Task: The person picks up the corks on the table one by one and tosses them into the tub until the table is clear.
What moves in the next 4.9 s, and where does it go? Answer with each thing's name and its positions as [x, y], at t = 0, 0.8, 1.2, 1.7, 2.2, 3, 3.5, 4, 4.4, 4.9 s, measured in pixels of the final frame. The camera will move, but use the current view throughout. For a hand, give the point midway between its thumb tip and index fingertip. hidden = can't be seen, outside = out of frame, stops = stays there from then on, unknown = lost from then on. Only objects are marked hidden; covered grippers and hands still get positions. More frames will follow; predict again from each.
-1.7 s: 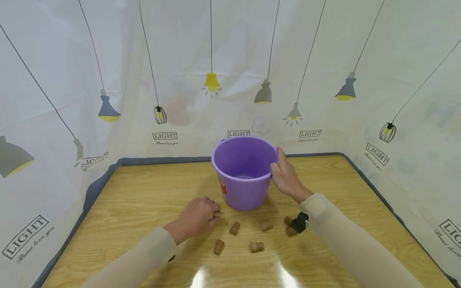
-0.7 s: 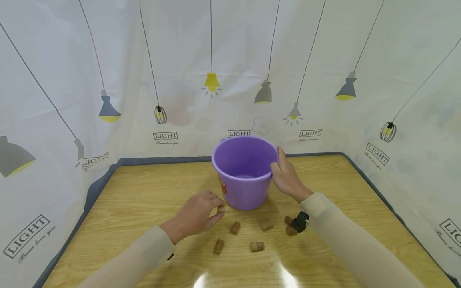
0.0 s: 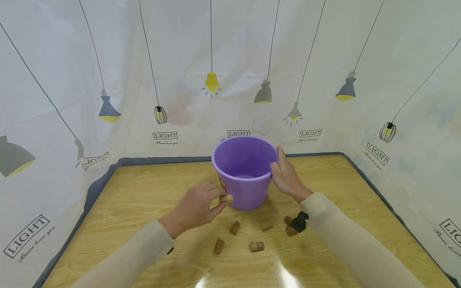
light tan cork: [227, 198] [231, 182] [232, 174] [234, 170] [235, 165] [236, 162] [241, 168] [247, 175] stops
left hand: [227, 199] [232, 183] [234, 175] [234, 171] [237, 166] [237, 164] [236, 160] [235, 163] [233, 166] [230, 170]

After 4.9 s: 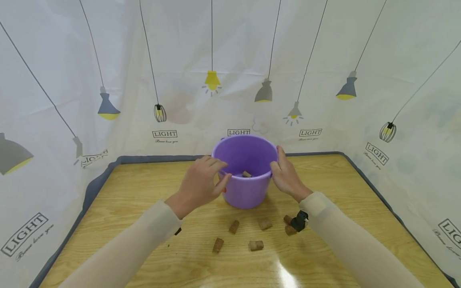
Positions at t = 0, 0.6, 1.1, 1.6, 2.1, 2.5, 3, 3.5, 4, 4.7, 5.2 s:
brown cork: [218, 246] [218, 246] [218, 246] [218, 246] [218, 246] [218, 246] [218, 246] [218, 246] [218, 243] [220, 236] [222, 226]
left hand: [230, 170] [228, 179] [226, 191] [225, 199] [224, 209] [222, 218] [223, 229] [220, 241] [219, 242] [221, 238] [224, 228]

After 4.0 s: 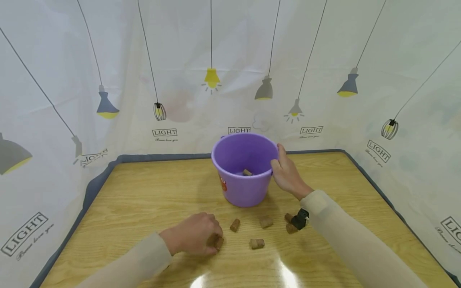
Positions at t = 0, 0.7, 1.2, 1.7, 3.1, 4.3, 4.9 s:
brown cork: [218, 242] [220, 235] [222, 225] [223, 212] [230, 175] [238, 158] hidden
left hand: [220, 241] [222, 237] [224, 227] [226, 214] [232, 179] [240, 163] [240, 161]

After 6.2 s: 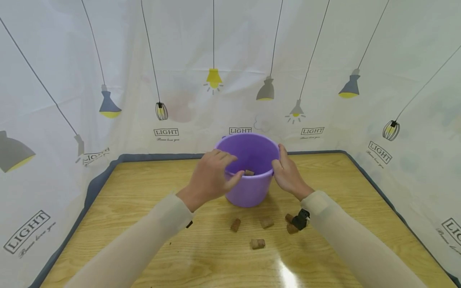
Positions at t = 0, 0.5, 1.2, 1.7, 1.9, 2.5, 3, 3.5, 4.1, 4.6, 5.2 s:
left hand: [240, 166] [239, 171] [238, 183] [236, 193] [235, 198] [237, 206] [240, 213] [238, 218] [234, 223] stops

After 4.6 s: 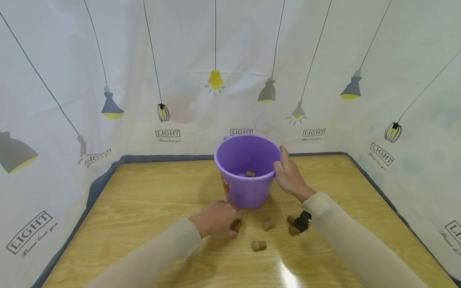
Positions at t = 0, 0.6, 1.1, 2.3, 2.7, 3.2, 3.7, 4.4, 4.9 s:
brown cork: [236, 226] [235, 225] [236, 221] [237, 208] [238, 197] [241, 184] [244, 168] [246, 160] [244, 159]
left hand: [235, 226] [235, 225] [235, 222] [239, 210] [241, 198] [241, 185] [244, 171] [246, 163] [245, 163]

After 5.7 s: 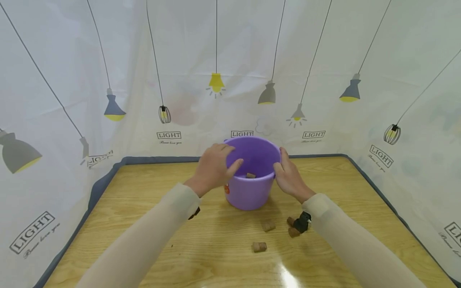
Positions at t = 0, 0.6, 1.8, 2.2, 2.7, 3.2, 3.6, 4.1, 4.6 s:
left hand: [239, 155] [229, 150] [222, 151] stops

